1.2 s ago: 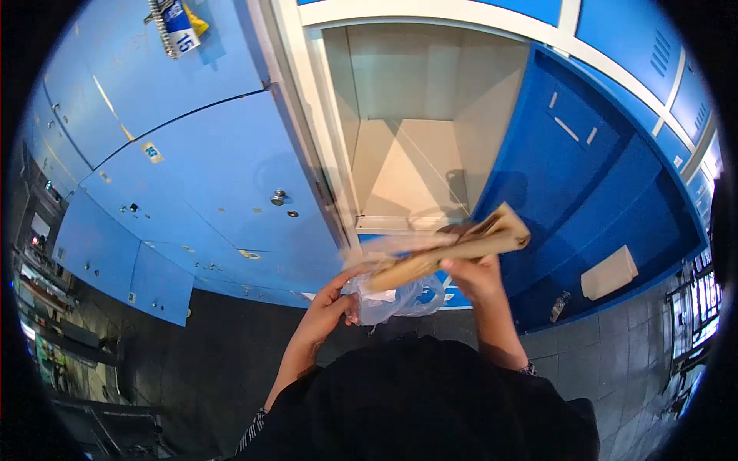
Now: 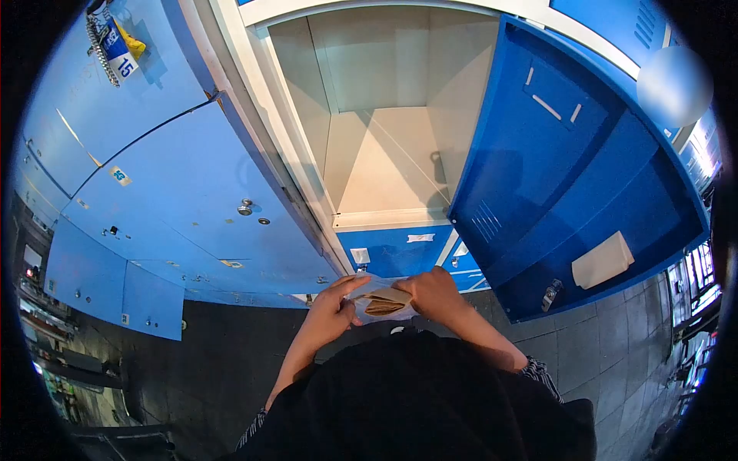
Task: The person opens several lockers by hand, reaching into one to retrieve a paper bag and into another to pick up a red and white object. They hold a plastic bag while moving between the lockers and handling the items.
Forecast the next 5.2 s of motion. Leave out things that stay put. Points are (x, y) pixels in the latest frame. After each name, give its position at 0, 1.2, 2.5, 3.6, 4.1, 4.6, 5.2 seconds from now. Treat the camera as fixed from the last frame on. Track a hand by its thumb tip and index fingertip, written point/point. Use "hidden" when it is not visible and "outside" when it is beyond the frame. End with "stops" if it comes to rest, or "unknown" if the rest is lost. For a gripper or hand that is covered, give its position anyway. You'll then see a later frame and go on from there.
brown paper bag: (385, 302) (355, 313) (310, 346) (491, 343) (505, 335) (511, 309) (492, 286)
translucent plastic bag: (381, 301) (368, 316) (318, 345) (495, 343) (510, 336) (519, 311) (500, 286)
blue locker door number 4: (571, 173) (572, 183) (401, 116) (396, 120) stops
blue locker door number 5: hidden hidden (570, 147) (636, 207) (635, 197) (625, 193) (625, 193)
left hand: (349, 307)/(370, 280) (334, 311)/(336, 299) (284, 342)/(286, 330) (461, 343)/(463, 335) (477, 340)/(476, 328) (490, 323)/(488, 305) (475, 301)/(472, 284)
right hand: (407, 294)/(400, 290) (630, 300)/(664, 290) (414, 164)/(413, 154) (624, 275)/(630, 269) (663, 264)/(664, 272) (660, 252)/(663, 253) (519, 171)/(517, 166)

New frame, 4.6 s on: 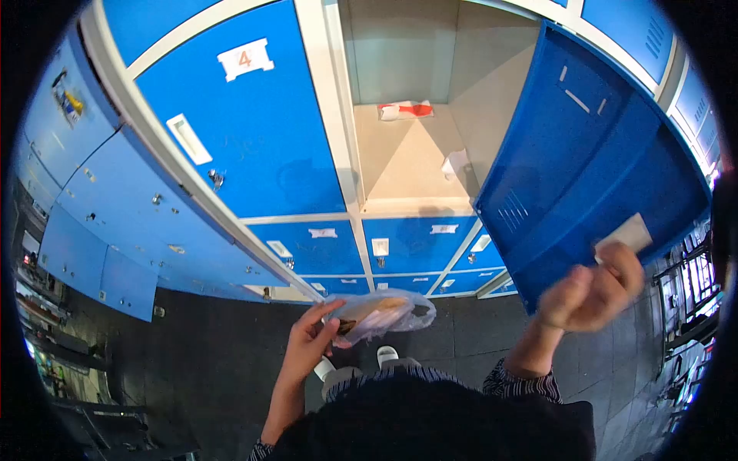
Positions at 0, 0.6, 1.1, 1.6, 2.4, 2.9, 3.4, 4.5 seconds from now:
brown paper bag: (369, 312) (379, 287) (364, 290) (370, 288) (364, 289) (352, 289) (357, 291) (352, 297)
translucent plastic bag: (381, 316) (389, 287) (371, 289) (378, 288) (370, 290) (355, 290) (361, 293) (360, 298)
red and white wrapper: (406, 111) (406, 111) (406, 111) (406, 111) (406, 108) (406, 111) (405, 113) (400, 130)
white paper scrap: (455, 164) hidden hidden (403, 148) (387, 112) (375, 120) (382, 132) (400, 139)
left hand: (336, 322)/(341, 303) (352, 300)/(355, 281) (336, 299)/(336, 286) (342, 298)/(342, 285) (336, 300)/(337, 287) (324, 303)/(324, 289) stops
right hand: (580, 256)/(589, 257) (433, 163)/(431, 158) (401, 140)/(403, 130) (395, 147)/(399, 128) (395, 117)/(399, 108) (385, 127)/(381, 113) (388, 138)/(384, 120) (402, 135)/(410, 120)

